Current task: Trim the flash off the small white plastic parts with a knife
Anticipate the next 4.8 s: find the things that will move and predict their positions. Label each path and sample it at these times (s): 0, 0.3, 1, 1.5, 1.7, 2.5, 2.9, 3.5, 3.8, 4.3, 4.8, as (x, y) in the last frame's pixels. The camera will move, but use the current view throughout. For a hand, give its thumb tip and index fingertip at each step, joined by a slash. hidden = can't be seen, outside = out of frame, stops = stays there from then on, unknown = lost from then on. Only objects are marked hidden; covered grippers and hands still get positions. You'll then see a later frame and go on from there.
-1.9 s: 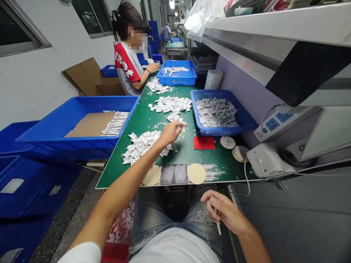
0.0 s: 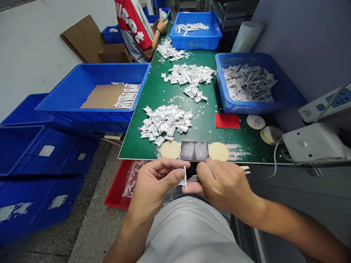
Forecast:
small trimming knife with pale handle: (219, 174) (219, 174) (214, 187) (217, 175) (217, 175) (219, 177) (232, 184) (245, 198) (241, 193) (227, 178) (223, 172)
small white plastic part: hidden hidden hidden hidden hidden hidden hidden hidden (203, 89) (182, 156) (185, 169)
left hand: (185, 170)/(183, 165) (185, 169)/(182, 164) (182, 166)/(189, 173) (185, 165)/(189, 178) (184, 166)/(190, 178) (187, 167)/(192, 177) (178, 118)/(180, 118) unknown
right hand: (186, 187)/(205, 180) (185, 190)/(205, 182) (188, 191)/(194, 191) (182, 197)/(202, 182) (181, 192)/(202, 181) (185, 189)/(206, 185) (215, 185)/(220, 191) (235, 185)/(229, 186) (228, 181)/(223, 183) (208, 178)/(207, 174) (187, 187)/(207, 177)

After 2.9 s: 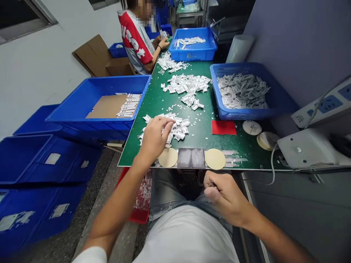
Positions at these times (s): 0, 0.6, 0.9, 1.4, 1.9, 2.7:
small trimming knife with pale handle: (222, 191) (241, 206) (236, 201) (217, 185) (213, 179) (213, 180)
small white plastic part: hidden hidden (197, 100) (174, 163) (177, 177) (178, 177)
right hand: (205, 192)/(212, 199) (230, 192)/(226, 194) (223, 188)/(218, 191) (198, 185)/(199, 181) (178, 194)/(200, 184) (181, 190)/(201, 184)

